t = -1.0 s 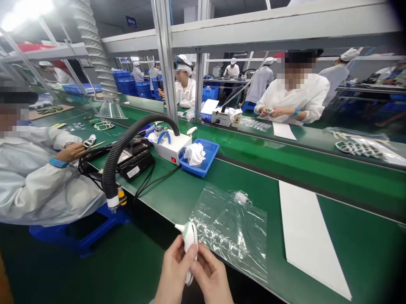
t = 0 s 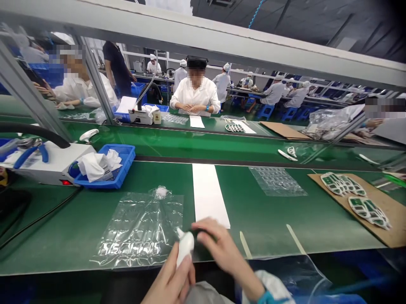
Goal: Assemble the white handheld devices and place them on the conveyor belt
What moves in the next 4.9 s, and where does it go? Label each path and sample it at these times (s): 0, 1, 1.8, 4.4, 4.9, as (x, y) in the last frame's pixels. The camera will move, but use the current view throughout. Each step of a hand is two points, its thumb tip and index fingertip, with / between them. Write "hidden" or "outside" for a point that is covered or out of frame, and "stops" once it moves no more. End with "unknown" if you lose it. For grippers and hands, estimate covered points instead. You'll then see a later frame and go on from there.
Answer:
white device body with green circuit board: (184, 250) (187, 238) (186, 243) (160, 144) (160, 144)
white oval front cover with buttons: (190, 247) (191, 237) (190, 242) (159, 142) (159, 142)
white device body with green circuit board: (292, 152) (292, 152) (292, 152) (292, 152) (236, 125)
white oval front cover with buttons: (287, 155) (287, 155) (287, 155) (238, 150) (237, 146)
left hand: (190, 256)/(192, 251) (179, 218)/(197, 233) (171, 224)/(186, 249) unknown
right hand: (198, 232)/(191, 227) (200, 219)/(203, 227) (185, 223)/(187, 232) (239, 150)/(244, 148) (236, 147)/(240, 146)

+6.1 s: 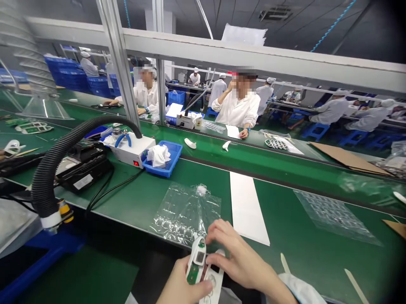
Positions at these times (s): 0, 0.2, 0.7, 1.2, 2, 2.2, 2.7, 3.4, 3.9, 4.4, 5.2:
white device body with green circuit board: (196, 262) (193, 269) (181, 262) (159, 257) (168, 250) (171, 249) (170, 248) (69, 265) (39, 269) (28, 277) (60, 291)
white oval front cover with buttons: (213, 280) (211, 289) (199, 273) (176, 266) (186, 259) (187, 260) (187, 259) (108, 248) (66, 250) (58, 258) (110, 273)
left hand: (213, 284)/(207, 269) (208, 294)/(207, 280) (202, 275)/(192, 281) (178, 261)/(172, 272) (185, 255)/(182, 254) (187, 254)/(184, 255) (188, 254)/(183, 255) (77, 255)/(93, 247) (35, 261)/(67, 259) (23, 272)/(58, 268) (57, 278)/(91, 267)
right hand: (207, 257)/(206, 250) (202, 255)/(196, 261) (205, 219)/(203, 226) (204, 198)/(203, 202) (199, 235)/(201, 244) (194, 236)/(196, 245) (194, 240)/(196, 239) (100, 236)/(101, 245) (70, 231)/(68, 255) (63, 238)/(60, 263) (119, 255)/(104, 278)

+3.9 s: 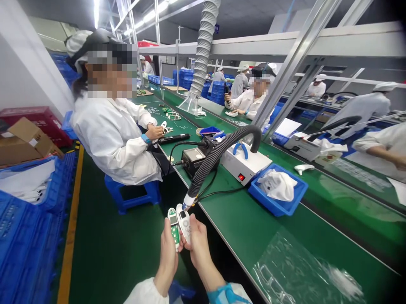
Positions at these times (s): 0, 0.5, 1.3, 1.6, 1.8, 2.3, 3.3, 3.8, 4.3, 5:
white device body with green circuit board: (174, 229) (171, 232) (192, 274) (202, 280) (207, 283) (237, 296) outside outside outside outside
white oval front cover with buttons: (184, 225) (181, 228) outside outside outside outside hidden outside outside outside
left hand: (169, 217)/(181, 231) (165, 221)/(177, 234) (189, 256)/(203, 263) (198, 259)/(210, 262) (203, 261)/(216, 266) (253, 298)/(243, 277) unknown
right hand: (191, 212)/(182, 228) (188, 215)/(179, 232) (248, 297)/(222, 299) outside outside outside/(245, 291) unknown

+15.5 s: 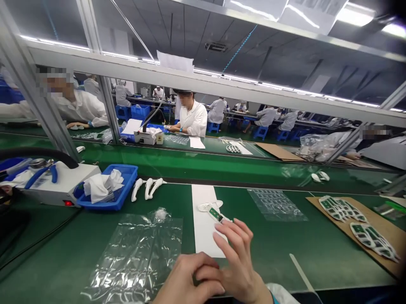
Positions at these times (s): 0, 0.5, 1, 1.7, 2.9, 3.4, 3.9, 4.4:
white device body with green circuit board: (218, 215) (218, 215) (218, 215) (227, 214) (143, 254) (120, 270) (90, 291) outside
white oval front cover with buttons: (209, 206) (209, 206) (209, 206) (209, 206) (209, 206) (209, 206) (214, 205) outside
left hand: (219, 290)/(221, 284) (202, 266)/(199, 290) (230, 277)/(235, 294) (219, 213)/(220, 216) (140, 272)/(146, 253) unknown
right hand: (209, 256)/(212, 235) (206, 262)/(198, 249) (213, 287)/(213, 253) (264, 251)/(259, 274) (144, 259)/(145, 274) (165, 210)/(165, 216) (220, 209)/(219, 211) (140, 290)/outside

